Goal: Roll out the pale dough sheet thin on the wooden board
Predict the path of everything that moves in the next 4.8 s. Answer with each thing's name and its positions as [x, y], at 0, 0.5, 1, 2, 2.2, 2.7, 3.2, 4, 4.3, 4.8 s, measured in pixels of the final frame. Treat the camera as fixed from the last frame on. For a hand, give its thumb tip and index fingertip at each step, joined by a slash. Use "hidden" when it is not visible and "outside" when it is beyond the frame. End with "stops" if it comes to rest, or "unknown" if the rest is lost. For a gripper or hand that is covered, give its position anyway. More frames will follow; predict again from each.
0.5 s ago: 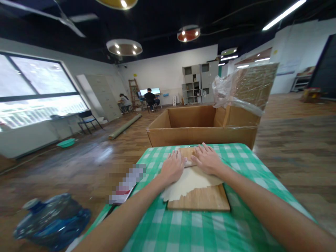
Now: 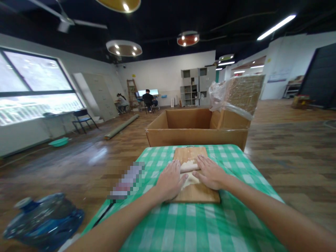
wooden rolling pin: [189, 169] [185, 158] [191, 167] [185, 159] [186, 161] [192, 173] [187, 161] [191, 170] [192, 171] [186, 158]
left hand: [187, 175]/[182, 164] [182, 155]/[182, 153] [187, 169]/[181, 159] [180, 156]/[182, 152] [181, 158]/[181, 153] [187, 181]/[184, 167] [181, 158]/[183, 155] [187, 176]/[182, 163] [188, 175]/[184, 164] [182, 154]/[184, 150]
right hand: [193, 173]/[195, 159] [186, 153]/[188, 148] [192, 167]/[194, 157] [186, 154]/[187, 149] [188, 156]/[189, 149] [197, 184]/[198, 164] [188, 155]/[190, 151] [196, 179]/[198, 161] [197, 181]/[199, 162] [189, 152]/[187, 150]

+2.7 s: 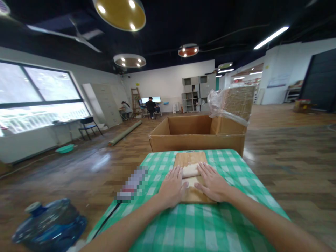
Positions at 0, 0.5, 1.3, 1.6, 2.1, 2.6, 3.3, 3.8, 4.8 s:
wooden rolling pin: [191, 174] [187, 164] [190, 172] [191, 173] [186, 161] [190, 165] [191, 164] [190, 160] [189, 167]
left hand: [187, 182]/[184, 169] [182, 161]/[183, 159] [187, 177]/[183, 166] [187, 176]/[184, 167] [183, 158]/[185, 155] [187, 166]/[184, 160] [188, 160]/[188, 155] [188, 154]/[187, 152] [185, 166]/[184, 162]
right hand: [196, 184]/[196, 166] [188, 158]/[190, 155] [194, 180]/[196, 164] [195, 181]/[197, 165] [189, 156]/[188, 154] [190, 166]/[194, 157] [193, 162]/[196, 157] [192, 155]/[193, 151] [193, 169]/[196, 160]

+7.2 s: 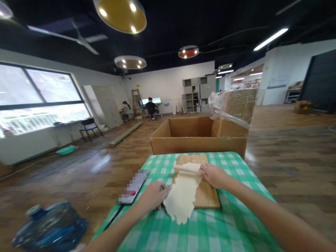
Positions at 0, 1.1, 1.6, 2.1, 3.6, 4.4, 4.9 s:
wooden rolling pin: [191, 170] [188, 163] [190, 171] hidden [187, 167] [191, 174] [193, 179]
left hand: [172, 184]/[168, 192] [183, 160]/[183, 157] [187, 173]/[183, 164] unknown
right hand: [202, 174]/[203, 173] [191, 158]/[193, 154] [194, 176]/[196, 163] unknown

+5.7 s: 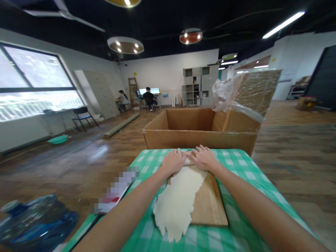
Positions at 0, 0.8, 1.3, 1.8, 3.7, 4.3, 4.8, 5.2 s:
wooden rolling pin: [188, 162] [193, 193] [195, 163] [196, 160] [197, 156] [192, 165] [218, 164] [231, 223]
pale dough sheet: [180, 197] [180, 197] [180, 197] [180, 197] [180, 197] [180, 197] [181, 191] [190, 190]
left hand: [185, 158]/[183, 155] [189, 207]/[184, 182] [193, 154]/[193, 150] [193, 148]/[192, 147] [193, 142]/[190, 144] [164, 181]/[163, 174] [167, 214]/[162, 192] [184, 213]/[176, 195]
right hand: [189, 157]/[191, 153] [203, 209]/[201, 186] [199, 154]/[204, 149] [202, 153]/[203, 148] [205, 145]/[202, 142] [201, 170]/[205, 165] [222, 181]/[224, 185] [218, 229]/[221, 239]

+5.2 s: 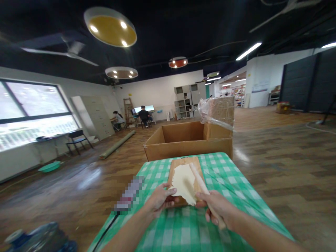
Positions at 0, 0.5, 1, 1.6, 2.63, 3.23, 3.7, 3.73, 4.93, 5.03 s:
wooden rolling pin: [205, 190] [206, 184] [208, 167] [182, 169] [183, 167] [181, 165] [182, 161] [182, 161] [193, 169] [194, 169]
pale dough sheet: [184, 183] [188, 186] [193, 183] [194, 188] stops
left hand: [178, 189]/[174, 185] [182, 186]/[178, 181] [176, 171]/[172, 168] [177, 168]/[178, 163] [179, 169]/[178, 164] [175, 163]/[176, 161] [176, 157]/[178, 154] [176, 157]/[178, 155] [193, 160]/[196, 158] [196, 159]/[198, 156]
right hand: [197, 194]/[200, 200] [202, 201]/[205, 197] [210, 178]/[213, 180] [185, 168]/[184, 164] [186, 170]/[188, 163] [185, 161]/[185, 159] [184, 153]/[187, 153] [184, 153]/[187, 153] [191, 171]/[193, 164] [192, 170]/[195, 166]

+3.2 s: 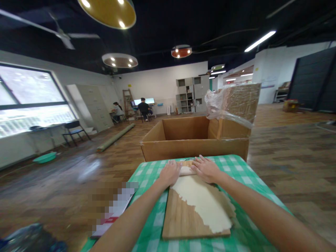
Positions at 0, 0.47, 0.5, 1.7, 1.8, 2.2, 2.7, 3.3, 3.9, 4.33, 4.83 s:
wooden rolling pin: [186, 172] [187, 165] [187, 164] [202, 178] [204, 177] [207, 177] [207, 173] [220, 155] [201, 170] [192, 188] [195, 174]
pale dough sheet: [202, 199] [202, 199] [202, 199] [202, 199] [202, 199] [202, 199] [198, 193] [201, 196] [189, 201] [188, 206] [188, 206]
left hand: [179, 169]/[180, 165] [179, 159]/[182, 156] [179, 159]/[182, 156] [202, 166]/[205, 162] [205, 165]/[208, 160] [208, 162]/[209, 160] [183, 174]/[182, 170] [193, 173]/[187, 170] [168, 189]/[164, 185] [185, 180]/[186, 173] [191, 166]/[192, 163]
right hand: [193, 168]/[192, 164] [190, 156]/[193, 155] [190, 156]/[193, 155] [200, 182]/[203, 171] [202, 182]/[204, 174] [205, 181]/[205, 174] [213, 181]/[214, 183] [224, 168]/[225, 171] [210, 184]/[212, 183] [197, 194]/[194, 180] [201, 172]/[199, 170]

